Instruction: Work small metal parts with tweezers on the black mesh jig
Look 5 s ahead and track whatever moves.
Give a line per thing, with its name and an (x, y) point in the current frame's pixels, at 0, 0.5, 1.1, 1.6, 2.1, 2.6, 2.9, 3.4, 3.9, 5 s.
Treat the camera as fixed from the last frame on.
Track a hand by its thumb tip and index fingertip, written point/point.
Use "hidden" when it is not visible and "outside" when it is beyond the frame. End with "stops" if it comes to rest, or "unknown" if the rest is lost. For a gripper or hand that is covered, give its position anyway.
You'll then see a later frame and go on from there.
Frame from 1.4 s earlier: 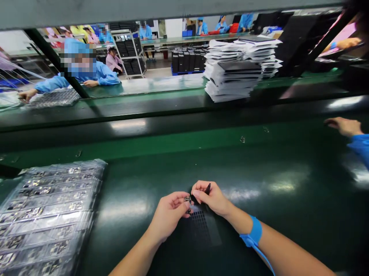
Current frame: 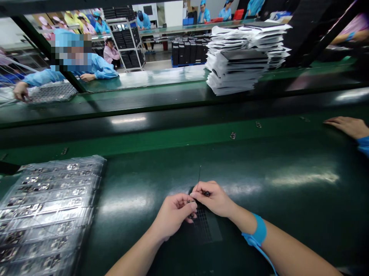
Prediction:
black tweezers: (206, 193) (216, 194) (207, 198) (204, 203) (203, 203) (214, 199) (215, 198) (215, 198) (214, 199) (208, 196)
small circuit board with thin wire: (192, 206) (185, 207) (184, 206) (183, 203) (182, 203) (184, 209) (187, 212) (188, 212) (188, 212) (195, 213)
left hand: (198, 204)/(197, 208) (189, 194)/(190, 200) (187, 196)/(189, 202) (186, 195)/(188, 201) (186, 196)/(189, 201) (188, 196)/(193, 205) (191, 200)/(195, 208) (191, 200)/(196, 209) (192, 200)/(196, 209) (198, 203)/(204, 210)
right hand: (191, 193)/(195, 200) (211, 192)/(206, 201) (198, 204)/(196, 204) (195, 206)/(193, 207) (194, 207)/(192, 208) (201, 204)/(201, 205) (202, 202)/(202, 203) (202, 202)/(202, 203) (202, 203)/(202, 203) (195, 205)/(203, 208)

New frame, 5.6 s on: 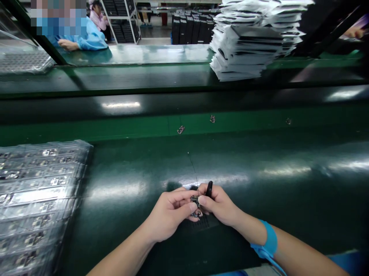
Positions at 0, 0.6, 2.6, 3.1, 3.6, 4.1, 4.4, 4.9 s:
black tweezers: (209, 190) (214, 195) (221, 180) (218, 177) (216, 184) (220, 187) (218, 190) (216, 191)
small circuit board with thin wire: (197, 207) (198, 205) hidden (118, 121) stops
small circuit board with thin wire: (180, 130) (180, 130) (180, 130) (195, 162) (214, 205) (221, 215) (216, 216) (212, 219)
left hand: (199, 206)/(205, 195) (199, 205)/(197, 184) unknown
right hand: (199, 198)/(201, 203) (202, 195)/(201, 204) (208, 180)/(210, 187) (208, 176)/(211, 185) (204, 186)/(202, 185) (203, 191)/(204, 196) (201, 193)/(202, 198) (201, 193)/(200, 196)

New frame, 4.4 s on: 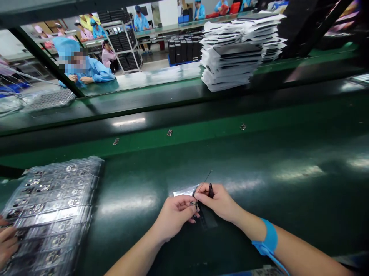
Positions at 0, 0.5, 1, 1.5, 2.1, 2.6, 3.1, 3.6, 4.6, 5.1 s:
black tweezers: (210, 191) (209, 192) (205, 193) (199, 198) (199, 200) (199, 198) (206, 193) (205, 192) (207, 203) (210, 201)
small circuit board with thin wire: (195, 206) (193, 209) (180, 199) (178, 198) (177, 200) (177, 201) (178, 206) (180, 207) (180, 205) (179, 203)
left hand: (200, 207)/(200, 203) (196, 203)/(195, 208) (180, 190)/(183, 195) (179, 190)/(183, 194) (180, 190)/(184, 195) (180, 191)/(183, 196) (183, 193)/(188, 200) (185, 193)/(190, 201) (185, 192)/(189, 200) (184, 190)/(187, 198)
right hand: (196, 195)/(197, 200) (196, 195)/(196, 198) (199, 193)/(195, 202) (189, 202)/(186, 202) (189, 203)/(187, 203) (189, 202)/(187, 202) (194, 196)/(195, 198) (193, 196)/(195, 197) (194, 202)/(191, 202) (199, 200)/(194, 200)

